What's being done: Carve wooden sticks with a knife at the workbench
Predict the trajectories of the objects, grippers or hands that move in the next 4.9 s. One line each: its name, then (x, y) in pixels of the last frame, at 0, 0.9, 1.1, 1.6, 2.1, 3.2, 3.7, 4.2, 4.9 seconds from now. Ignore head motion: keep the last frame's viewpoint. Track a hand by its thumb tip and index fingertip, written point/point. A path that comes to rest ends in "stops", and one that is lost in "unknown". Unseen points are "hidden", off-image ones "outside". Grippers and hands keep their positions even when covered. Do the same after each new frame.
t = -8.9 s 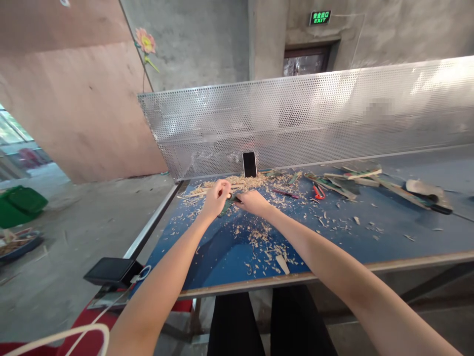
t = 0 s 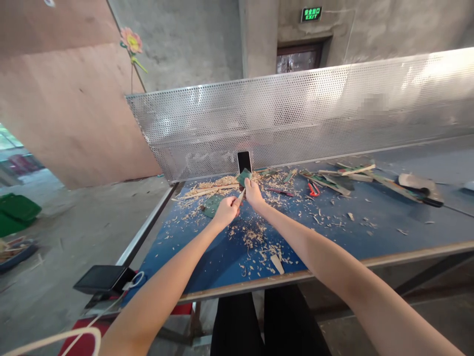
small green sandpaper piece: (244, 177) (248, 176) (235, 184) (244, 177) (246, 177) (247, 178) (247, 178) (247, 178) (243, 180)
left hand: (242, 197)/(240, 207) (243, 201)/(241, 209) (239, 199)/(238, 208) (241, 201)/(240, 208) (243, 199)/(242, 208) (242, 201)/(242, 209) (237, 200)/(238, 208) (239, 202)/(241, 210) (235, 204)/(240, 210)

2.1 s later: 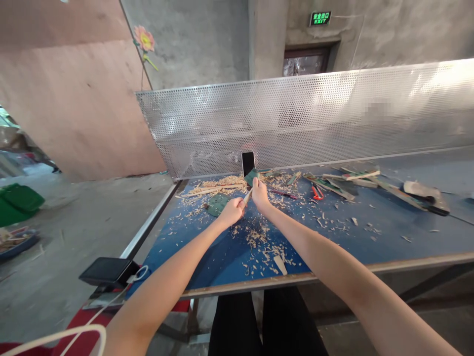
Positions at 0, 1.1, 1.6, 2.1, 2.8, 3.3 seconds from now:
left hand: (248, 199)/(245, 207) (246, 201)/(246, 208) (241, 199)/(241, 207) (243, 201)/(245, 209) (239, 203)/(243, 209) (238, 202)/(241, 209)

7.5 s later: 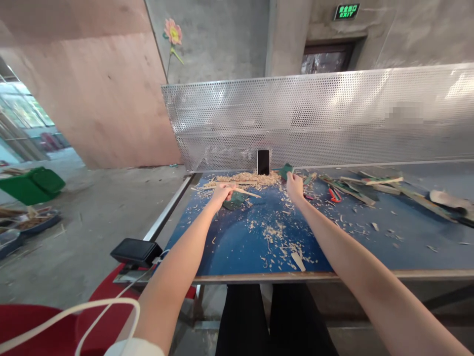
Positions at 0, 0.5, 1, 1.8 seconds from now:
small green sandpaper piece: (286, 171) (256, 186) stops
right hand: (289, 171)/(284, 181) (265, 174)/(269, 172) (254, 170)/(266, 163) (257, 168)/(267, 163)

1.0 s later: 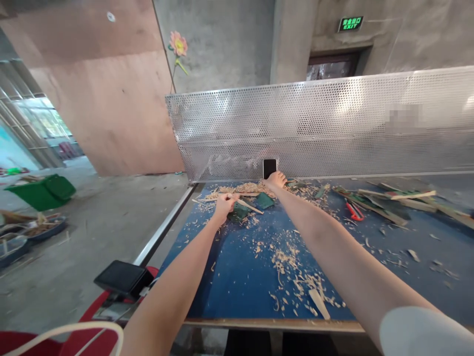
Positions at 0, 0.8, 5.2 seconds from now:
thin pale carved wooden stick: (245, 205) (247, 204) (232, 215)
left hand: (241, 195)/(234, 202) (241, 194)/(235, 201) (276, 218)/(281, 216)

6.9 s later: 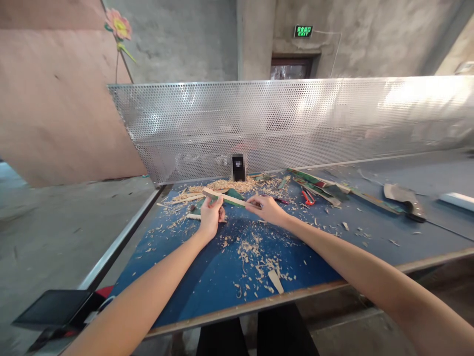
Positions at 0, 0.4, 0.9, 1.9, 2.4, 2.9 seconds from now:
flat green-backed bamboo strip: (228, 199) (228, 200) (226, 215) (228, 221) stops
left hand: (225, 195)/(220, 198) (226, 196)/(220, 197) (224, 203)/(222, 191) (221, 197)/(228, 196) (223, 197)/(230, 196) (226, 198)/(232, 199)
right hand: (247, 208)/(247, 207) (245, 211)/(246, 210) (246, 209)/(242, 212) (247, 210)/(242, 213) (246, 212)/(242, 214) (242, 209)/(238, 212)

